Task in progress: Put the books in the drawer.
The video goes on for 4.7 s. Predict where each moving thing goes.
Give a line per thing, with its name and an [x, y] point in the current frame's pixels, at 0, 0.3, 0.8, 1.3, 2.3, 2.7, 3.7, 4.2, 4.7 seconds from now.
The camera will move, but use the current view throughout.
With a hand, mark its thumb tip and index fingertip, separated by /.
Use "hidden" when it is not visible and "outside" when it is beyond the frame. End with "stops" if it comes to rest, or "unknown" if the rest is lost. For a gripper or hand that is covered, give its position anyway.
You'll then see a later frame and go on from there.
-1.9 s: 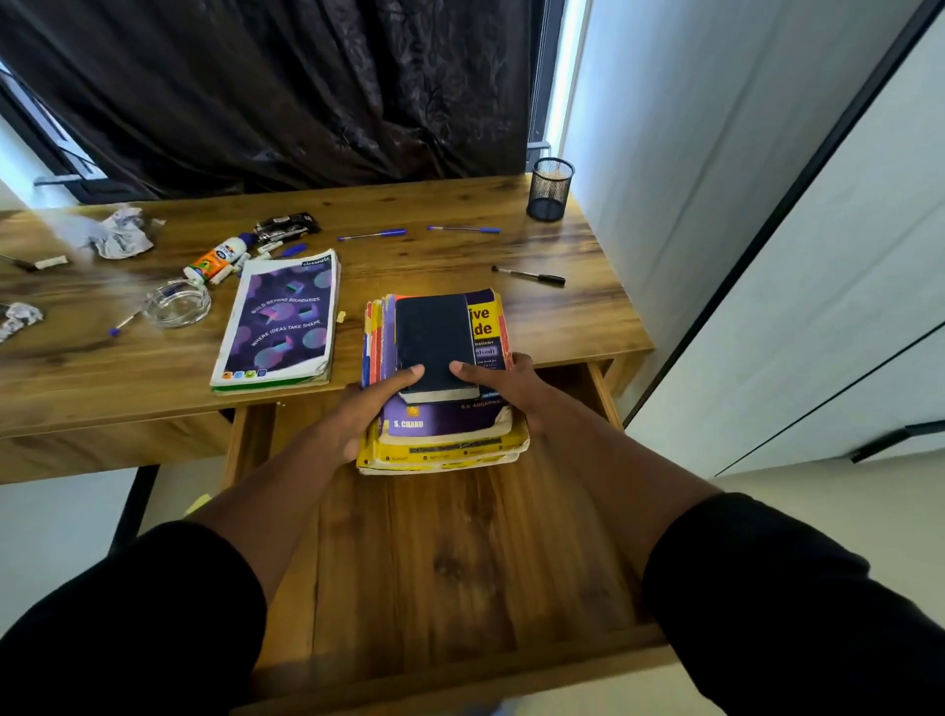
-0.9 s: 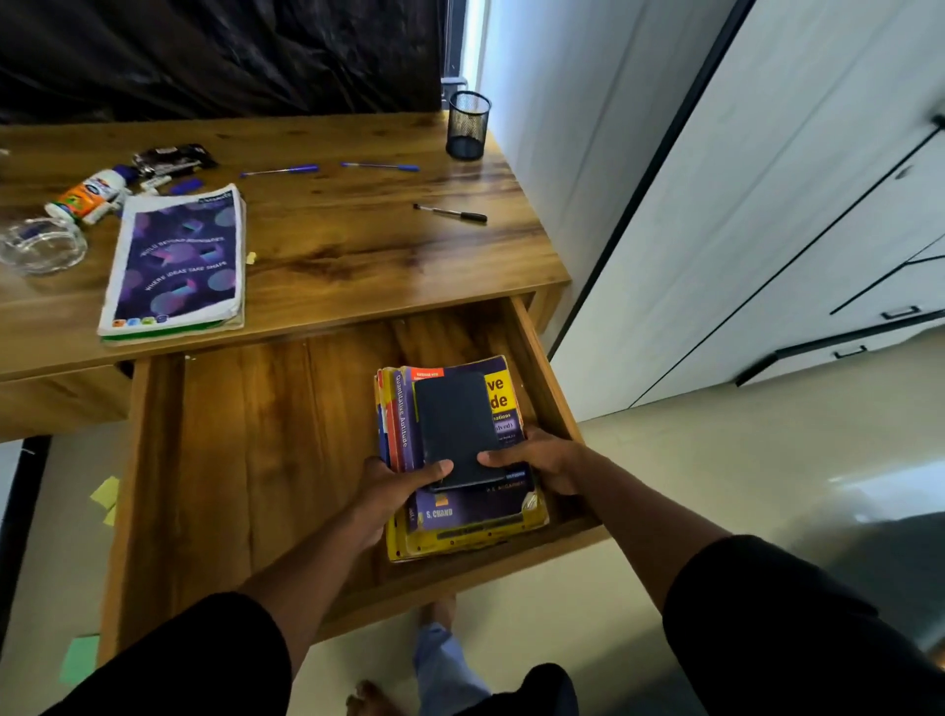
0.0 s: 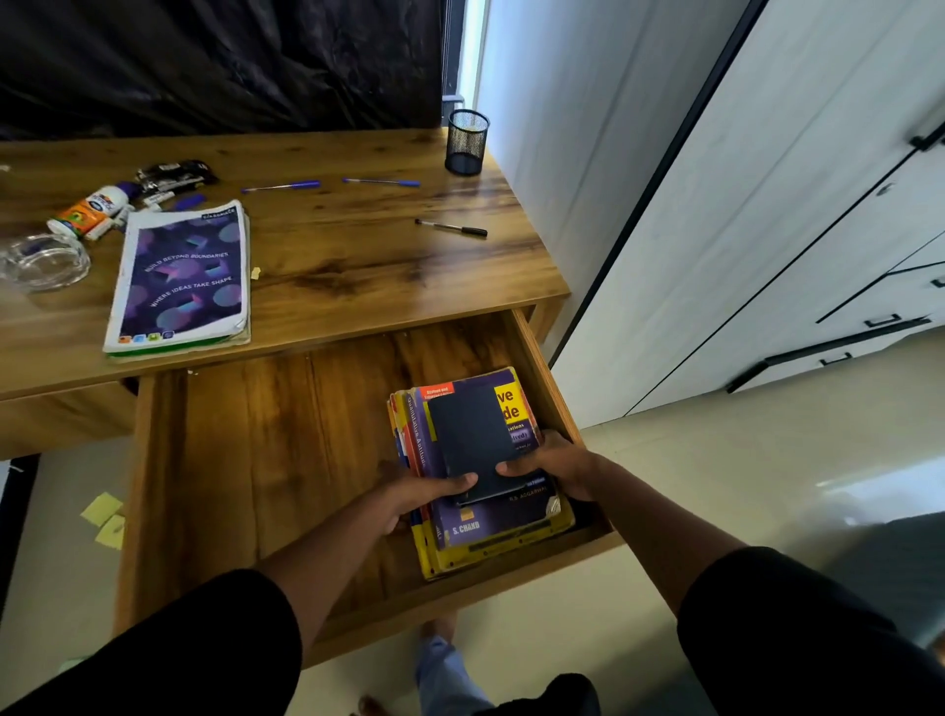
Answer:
stack of books with dark diary on top: [477, 465] [472, 466] [468, 465] [455, 467] stops
purple-covered notebook stack: [182, 279] [182, 279] [182, 279] [182, 279] [148, 257] [125, 286] [290, 534] [292, 571] [212, 651]
wooden desk drawer: [347, 480] [347, 480] [347, 480] [347, 480] [347, 480] [347, 480] [347, 480] [347, 480] [369, 501]
left hand: [475, 481]/[421, 468] [474, 480]/[419, 466] [464, 470]/[419, 463] [228, 332]/[197, 321] [110, 304]/[103, 294] [104, 372]/[89, 355] [280, 542]/[280, 518] [331, 578]/[312, 552] [368, 655]/[372, 598]
right hand: [494, 475]/[507, 446] [490, 476]/[504, 433] [478, 467]/[509, 397] [336, 363]/[343, 326] [225, 335]/[227, 320] [224, 317]/[226, 316] [364, 509]/[371, 495] [373, 531]/[375, 508] [419, 631]/[398, 595]

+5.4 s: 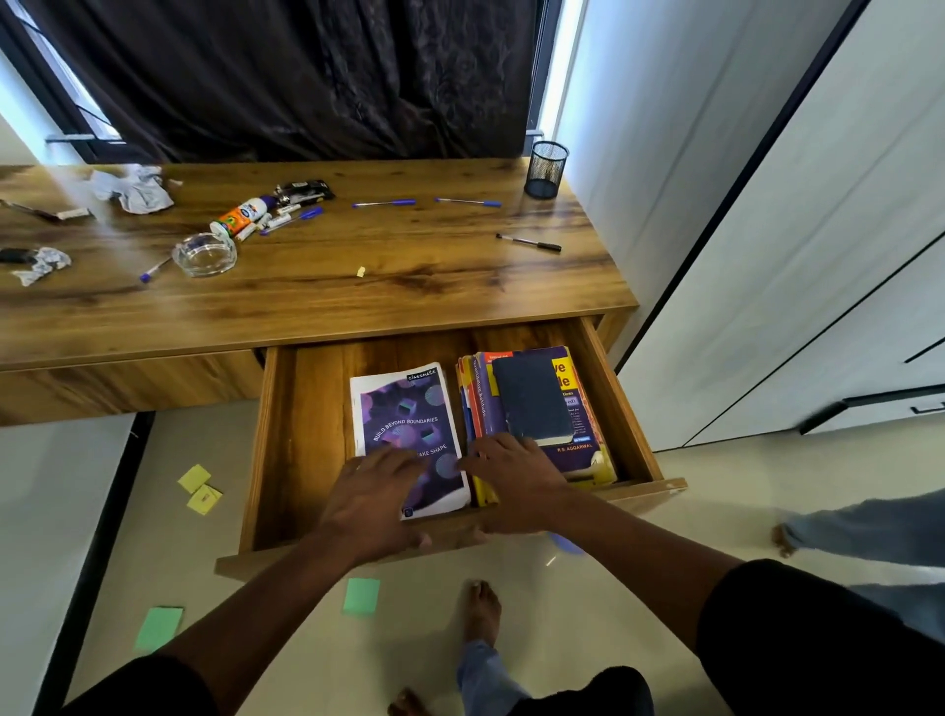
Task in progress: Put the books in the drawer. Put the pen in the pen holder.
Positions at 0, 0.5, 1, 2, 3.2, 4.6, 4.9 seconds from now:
wooden desk drawer: [447, 440] [444, 398] [440, 365] [456, 335] [453, 335] hidden hidden
black-capped pen: [529, 242] [529, 242] [529, 242] [529, 242] [529, 242] [422, 256] [414, 252]
left hand: [438, 532]/[427, 453] [427, 448]/[412, 372] [416, 390]/[400, 314] [404, 324]/[410, 297] [435, 315]/[428, 287] [420, 195]/[442, 225] [404, 195]/[431, 220]
right hand: [477, 522]/[458, 464] [459, 441]/[453, 374] [448, 387]/[446, 320] [451, 342]/[446, 307] [451, 291]/[454, 289] [429, 209]/[417, 196] [474, 190]/[466, 186]

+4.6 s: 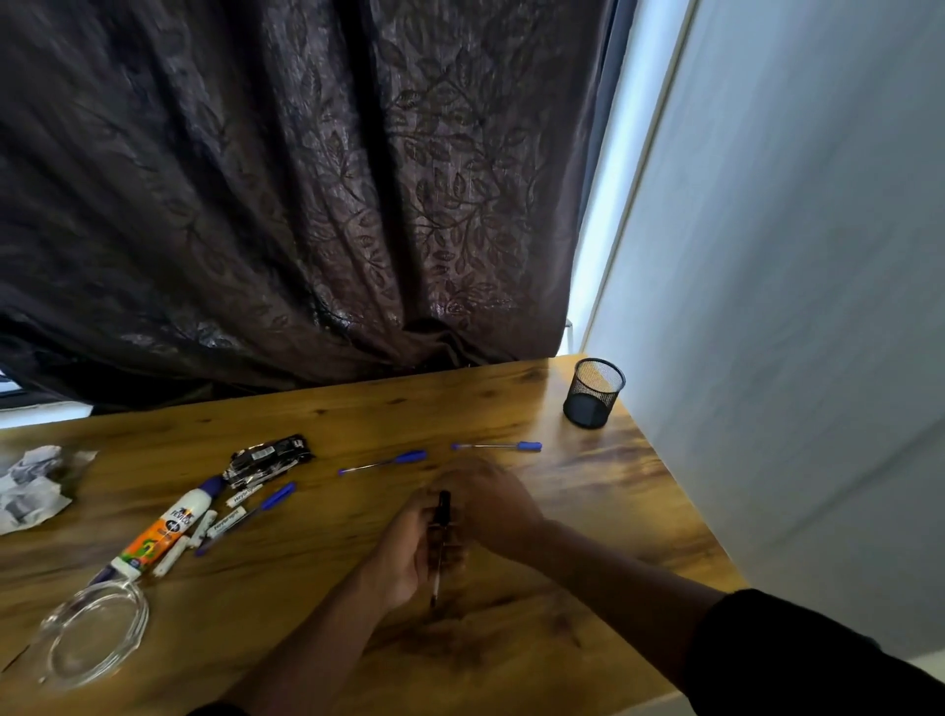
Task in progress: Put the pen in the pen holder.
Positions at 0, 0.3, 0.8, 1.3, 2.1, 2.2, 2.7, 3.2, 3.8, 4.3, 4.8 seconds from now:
black-capped pen: [440, 543] [428, 533] [423, 526] [429, 543] [336, 574] [327, 569] [262, 599] [191, 641] [196, 623] [148, 667] hidden
blue-capped pen: [498, 446] [479, 443] [446, 452] [424, 549] [330, 579] [321, 578] [254, 612] [179, 658] hidden hidden hidden
blue-capped pen: [384, 462] [384, 462] [384, 462] [384, 462] [367, 463] [359, 481] [246, 605] [169, 652] hidden hidden hidden
blue-capped pen: [251, 515] [251, 515] [251, 515] [251, 515] [251, 515] [251, 515] [251, 515] [264, 518] [187, 527] [92, 668] hidden
blue-capped pen: [29, 650] [29, 650] [29, 650] [29, 650] [29, 650] [29, 650] [29, 650] [29, 650] [29, 650] [29, 650] [1, 674]
left hand: [440, 489]/[473, 522] [415, 480]/[453, 505] [400, 477]/[441, 495] [401, 486]/[447, 505] [303, 516]/[357, 527] [294, 513]/[350, 528] [221, 540]/[286, 550] [143, 586]/[214, 589] [144, 570]/[215, 570] [61, 603]/[148, 589] outside/[20, 683]
right hand: [454, 508]/[435, 488] [507, 441]/[494, 430] [463, 445]/[454, 442] [437, 474]/[413, 462] [386, 423]/[378, 413] [361, 433]/[358, 420] [274, 500]/[274, 498] [291, 504]/[275, 502] [180, 498]/[179, 484] [61, 618]/[48, 600] outside

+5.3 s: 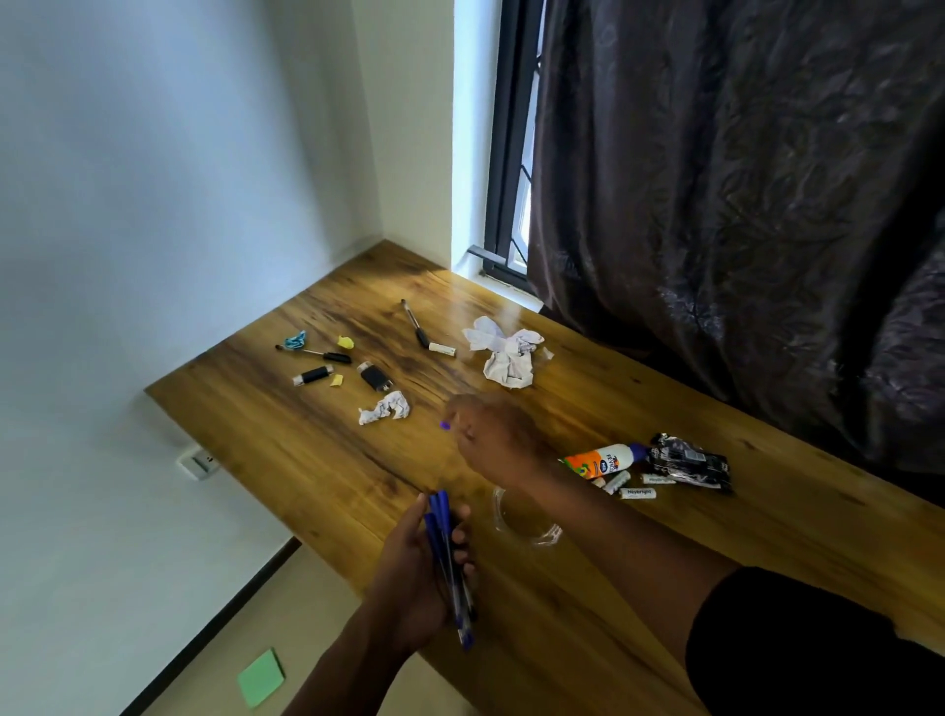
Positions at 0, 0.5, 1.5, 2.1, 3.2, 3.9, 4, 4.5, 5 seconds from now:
blue-capped pen: [449, 425] [490, 446] [431, 471] hidden hidden hidden hidden hidden hidden
black-capped pen: [415, 325] [415, 325] [415, 325] [415, 325] [389, 318] [328, 400] [320, 403] [333, 405] [430, 407]
black-capped pen: [314, 353] [314, 353] [314, 353] [314, 353] [314, 353] [314, 353] [317, 353] [345, 320] [452, 378]
bunch of blue and black pens: [449, 565] [476, 538] [433, 480] [382, 405] [366, 405] [330, 407] [324, 410] [336, 412] [434, 420]
left hand: [429, 493]/[478, 516] [436, 479]/[489, 491] [426, 407]/[470, 435] [386, 347]/[410, 364] [344, 359]/[390, 371] [308, 365]/[351, 372] [300, 368]/[345, 375] [314, 369]/[356, 378] [425, 367]/[462, 388]
right hand: [462, 431]/[449, 423] [523, 437]/[530, 425] [423, 422]/[423, 382] [392, 352]/[390, 335] [388, 273]/[382, 275] [337, 356]/[343, 351] [335, 358]/[343, 350] [366, 301]/[366, 294] [448, 322]/[448, 319]

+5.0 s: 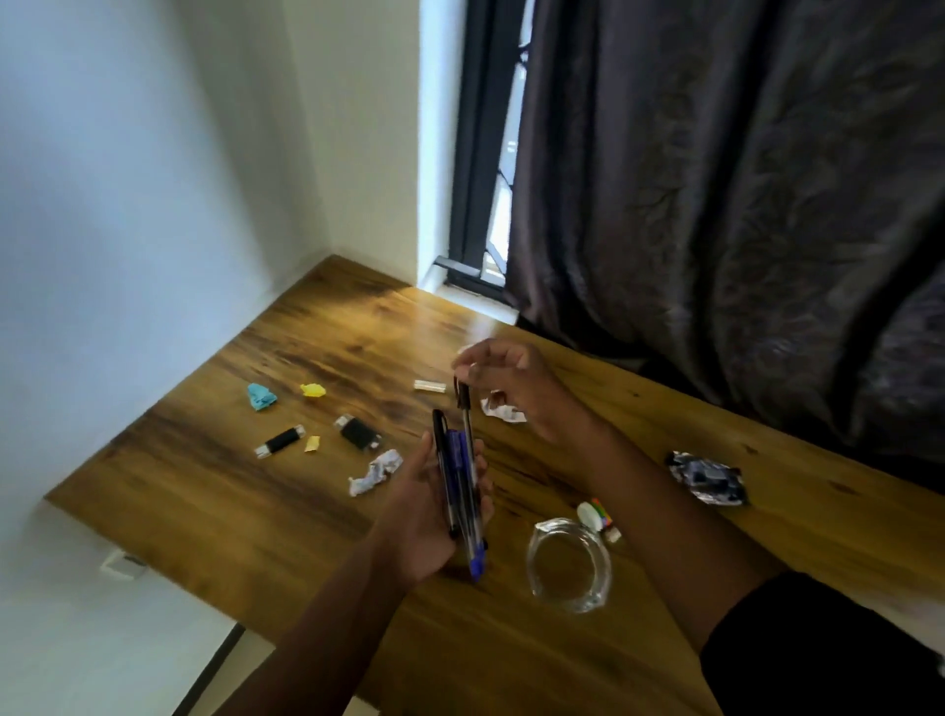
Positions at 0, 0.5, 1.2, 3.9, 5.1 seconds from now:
black-capped pen: [468, 435] [678, 570] hidden hidden hidden
bunch of blue and black pens: [461, 495] [669, 584] [878, 710] outside outside
left hand: [440, 430]/[487, 450] [728, 555]/[734, 556] outside outside outside
right hand: [460, 374]/[459, 369] [674, 481]/[657, 469] outside/[872, 599] outside outside

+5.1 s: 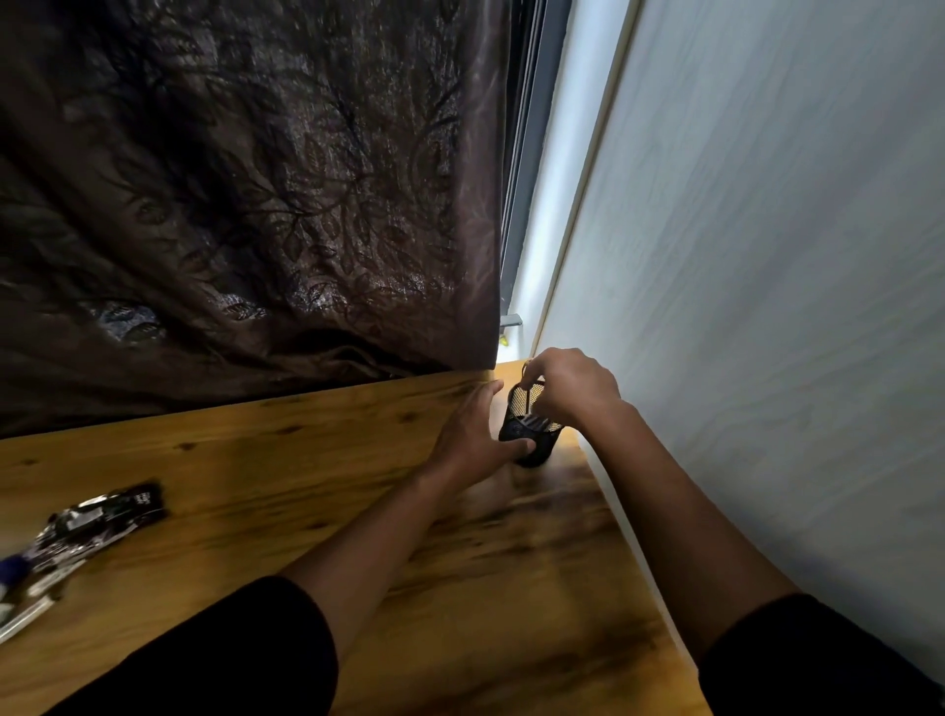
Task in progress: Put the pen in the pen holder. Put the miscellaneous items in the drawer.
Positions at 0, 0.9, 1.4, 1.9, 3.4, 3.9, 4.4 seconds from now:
small white battery: [32, 617] [32, 617] [32, 617] [32, 617] [32, 617] [14, 616] outside
small white battery: [62, 574] [62, 574] [62, 574] [62, 574] [62, 574] [39, 588] outside
left hand: [532, 446]/[498, 381] [304, 616]/[271, 536] [179, 712]/[133, 622] outside/[116, 650] outside/[10, 714] outside outside
right hand: [539, 405]/[521, 386] [263, 529]/[248, 500] [216, 645]/[201, 586] [194, 606]/[191, 561] [23, 659]/outside [1, 615]/[2, 619] outside

